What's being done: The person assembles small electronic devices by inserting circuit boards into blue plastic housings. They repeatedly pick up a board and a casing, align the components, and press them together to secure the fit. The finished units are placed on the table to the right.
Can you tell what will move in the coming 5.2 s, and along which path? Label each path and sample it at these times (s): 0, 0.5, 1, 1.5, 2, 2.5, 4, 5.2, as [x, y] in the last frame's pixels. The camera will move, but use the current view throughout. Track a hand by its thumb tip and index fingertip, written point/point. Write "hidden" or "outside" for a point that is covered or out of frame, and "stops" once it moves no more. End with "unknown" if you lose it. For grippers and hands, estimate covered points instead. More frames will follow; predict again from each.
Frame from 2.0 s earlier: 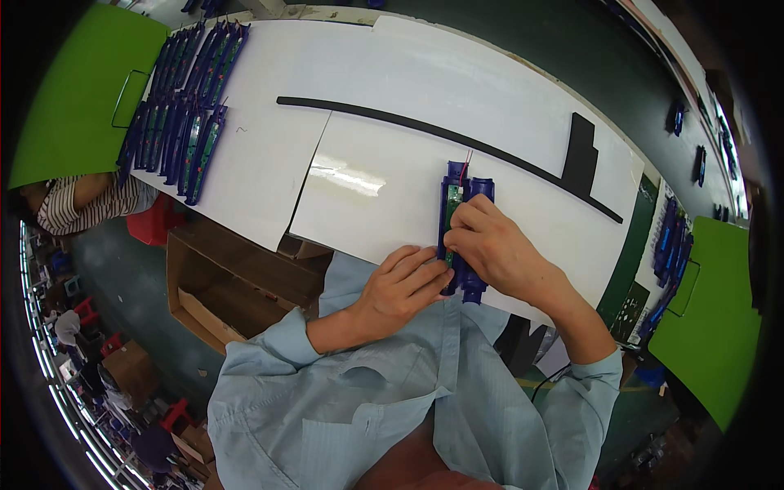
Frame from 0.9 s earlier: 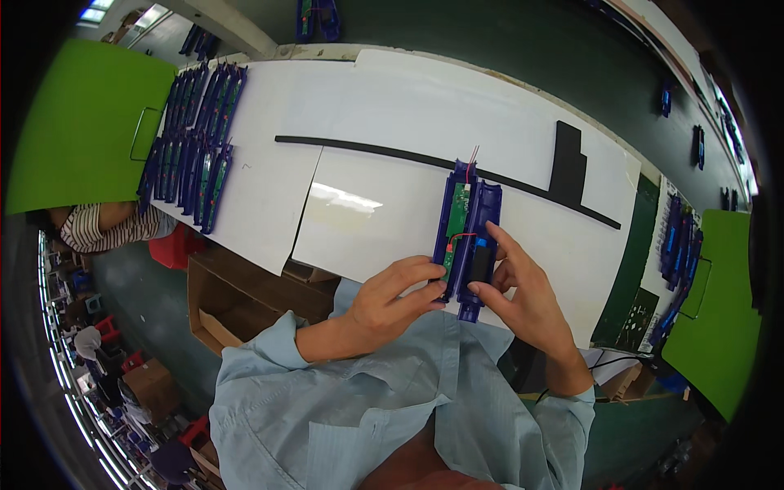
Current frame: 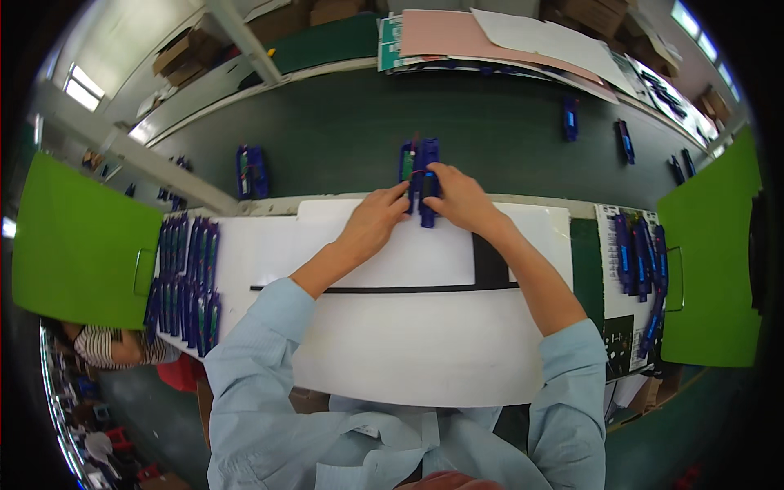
blue housing with green circuit board: [408, 173] [387, 172] stops
blue housing with battery: [429, 183] [412, 175] stops
blue housing with green circuit board: [213, 321] [213, 321] [213, 321] [211, 321] [345, 364] [344, 383] [344, 383] [362, 358]
blue housing with battery: [570, 120] [570, 120] [561, 128] [449, 346] [395, 359] stops
small black foam pad: hidden hidden hidden hidden hidden hidden [407, 365] [361, 382]
left hand: [407, 217]/[400, 210] [416, 299]/[424, 267] [416, 324]/[426, 297] [225, 336]/[214, 328] [373, 376]/[370, 361] [488, 286]/[500, 259] [393, 397]/[399, 377] [389, 401]/[395, 389]
right hand: [427, 201]/[432, 167] [528, 117]/[547, 99] [557, 145]/[561, 136] [476, 366]/[473, 334] [406, 373]/[413, 331] [509, 229]/[510, 215] [438, 349]/[440, 344] [402, 347]/[403, 336]

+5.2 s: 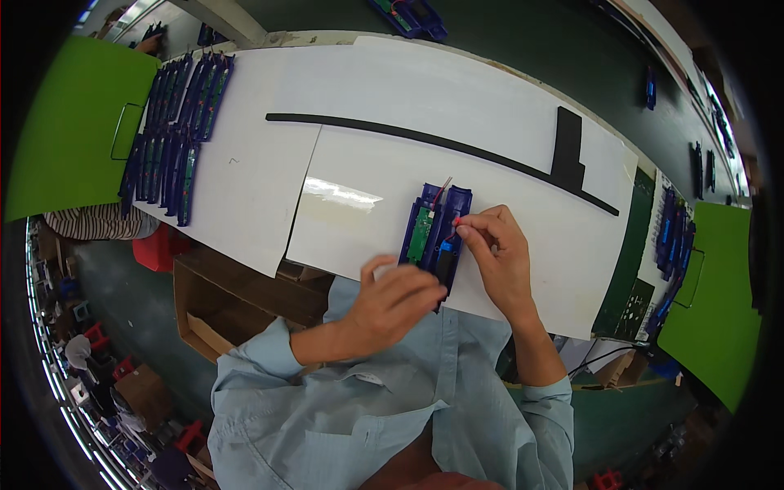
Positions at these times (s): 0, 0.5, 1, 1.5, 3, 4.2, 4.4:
blue housing with green circuit board: [419, 238] [413, 253] [413, 253] [418, 237] [423, 236] stops
left hand: [427, 301]/[441, 286] [428, 233]/[438, 222] [424, 249]/[429, 241] [433, 255]/[427, 248] [411, 309]/[420, 281] stops
right hand: [458, 234]/[462, 221] [441, 244]/[444, 233] [439, 253]/[442, 244] [443, 249]/[444, 243] [429, 256]/[431, 257] stops

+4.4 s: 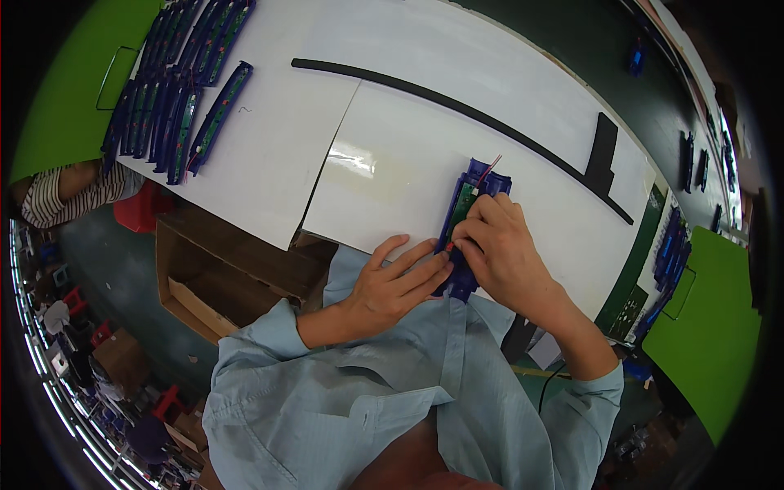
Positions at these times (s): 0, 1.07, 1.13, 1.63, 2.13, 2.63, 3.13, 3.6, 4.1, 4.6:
blue housing with green circuit board: [461, 217] [464, 206] [465, 201] [463, 201] [461, 206] [462, 205] [465, 210] [542, 10] outside outside
blue housing with battery: [475, 239] [476, 241] [472, 244] [470, 246] [473, 241] [474, 239] [488, 243] [555, 42] outside outside
small black foam pad: hidden hidden hidden hidden hidden hidden [482, 261] [542, 54] outside outside
blue housing with battery: [637, 56] [637, 56] [637, 56] [637, 56] [637, 56] [637, 56] [637, 56] [637, 56] [614, 2] [678, 133]
blue housing with green circuit board: [686, 160] [686, 160] [686, 160] [686, 160] [686, 160] [686, 160] [686, 160] [686, 160] [686, 160] [689, 117]
left hand: [429, 294]/[447, 267] [435, 261]/[444, 236] [435, 260]/[444, 234] [441, 264]/[448, 241] [430, 289]/[437, 257] [431, 288]/[441, 257] [427, 282]/[436, 260] [507, 65]/[513, 48] [549, 81]/[569, 73] [517, 226]/[545, 204]
right hand: [463, 244]/[461, 242] [463, 231]/[464, 226] [465, 231]/[466, 225] [466, 231]/[466, 225] [463, 233]/[465, 231] [457, 236]/[458, 234] [463, 266]/[488, 220] [537, 50]/[532, 37] outside [653, 122]/[668, 120]

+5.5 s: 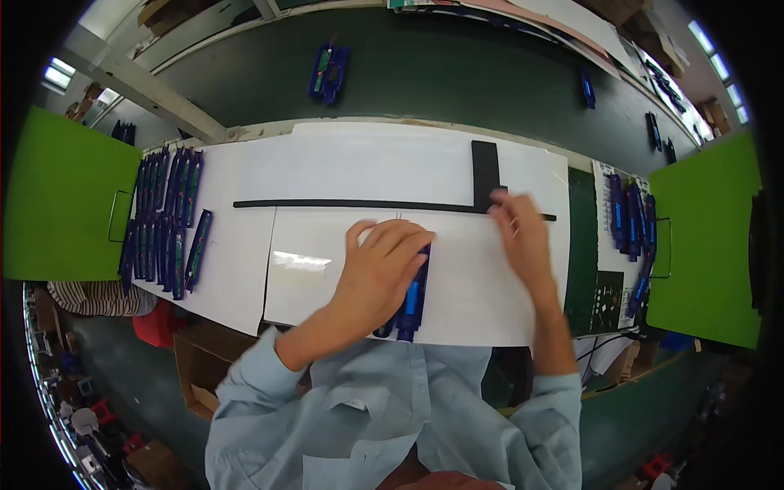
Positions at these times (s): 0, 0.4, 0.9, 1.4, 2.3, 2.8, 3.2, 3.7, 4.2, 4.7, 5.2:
blue housing with battery: [414, 292] [415, 287] [415, 287] [414, 284] [409, 290] [402, 293] [392, 297] [386, 298] [384, 297] [379, 292] [394, 293]
blue housing with green circuit board: [390, 292] [389, 284] [389, 284] [384, 277] [381, 279] [381, 279] [377, 276] [373, 275] [374, 274] [372, 270] [384, 265]
small black foam pad: [502, 196] [507, 195] [442, 290] [415, 305] [412, 307] [412, 307] hidden hidden hidden hidden [397, 311]
left hand: [418, 254]/[426, 221] [489, 217]/[495, 173] [420, 306]/[425, 288] [406, 346]/[416, 331] [404, 268]/[406, 258] [401, 298]/[396, 286] [386, 306]/[385, 294] [391, 323]/[388, 305] [399, 345]/[396, 319] [401, 344]/[397, 319] [387, 340]/[391, 321]
right hand: [479, 227]/[485, 200] [502, 197]/[511, 187] [450, 282]/[452, 278] [419, 296]/[424, 290] [415, 271]/[418, 263] [409, 287]/[411, 280] [400, 293]/[396, 285] [400, 292]/[396, 287] [399, 289]/[401, 288] [399, 295]/[397, 292] [409, 336]/[412, 281]

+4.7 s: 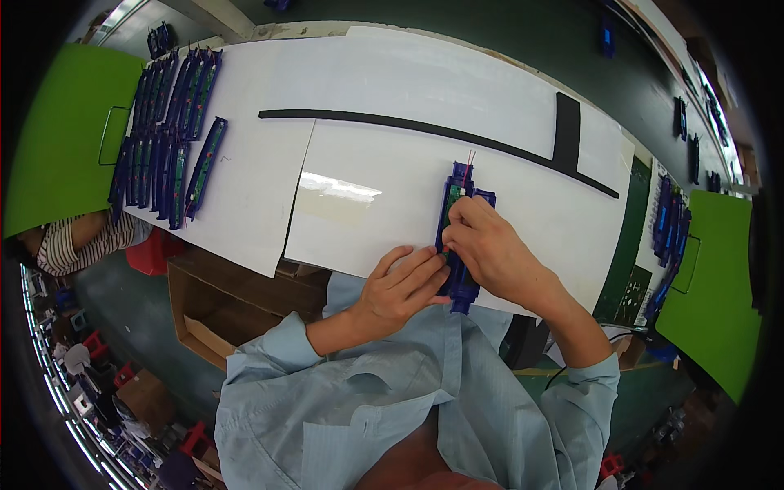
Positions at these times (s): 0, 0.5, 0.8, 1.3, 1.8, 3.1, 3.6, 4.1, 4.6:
blue housing with battery: [472, 252] [460, 253] [492, 128] outside stops
blue housing with green circuit board: [452, 218] [465, 212] [513, 73] outside stops
small black foam pad: hidden [489, 277] [548, 125] outside stops
blue housing with green circuit board: [206, 168] [206, 168] [206, 168] [206, 168] [283, 165] [429, 239] [434, 227] [437, 229] [441, 228]
blue housing with battery: [606, 38] [606, 38] [606, 38] [588, 27] [538, 158] [457, 246] [464, 243] stops
small black foam pad: hidden hidden hidden hidden hidden [584, 157] [464, 266] stops
left hand: [441, 299]/[445, 271] [429, 294]/[440, 273] [470, 166]/[478, 150] [348, 132]/[344, 115] [297, 198]/[278, 181] [542, 172]/[553, 146] [440, 317]/[448, 296] [440, 314]/[443, 293] [441, 316]/[447, 287]
right hand: [455, 246]/[454, 242] [456, 293]/[474, 232] [506, 150]/[499, 102] [577, 39]/[586, 27] [517, 225]/[529, 203] [584, 157]/[584, 151] [471, 256]/[472, 252] [463, 257]/[468, 251] [467, 255]/[479, 240]

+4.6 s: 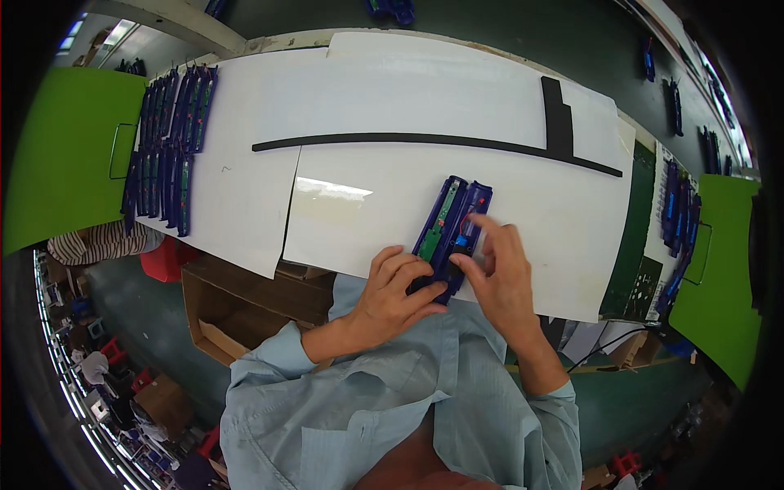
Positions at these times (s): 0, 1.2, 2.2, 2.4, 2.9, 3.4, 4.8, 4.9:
blue housing with green circuit board: [439, 227] [391, 241] [397, 235] [400, 233] [408, 234] [406, 233] [414, 230] [414, 229]
blue housing with battery: [466, 239] [451, 235] [449, 249] [451, 246] [442, 251] [442, 247] [429, 261] [430, 261]
left hand: [439, 315]/[443, 285] [441, 198]/[461, 190] [423, 242]/[423, 232] [398, 253]/[400, 235] [389, 270]/[390, 258] [398, 296]/[390, 270] [402, 309]/[395, 275] [402, 309]/[395, 275]
right hand: [462, 252]/[474, 237] [449, 222]/[456, 216] [435, 234]/[437, 227] [432, 234]/[434, 227] [406, 246]/[404, 235] [425, 244]/[424, 237] [400, 261]/[396, 255] [401, 261]/[397, 255]

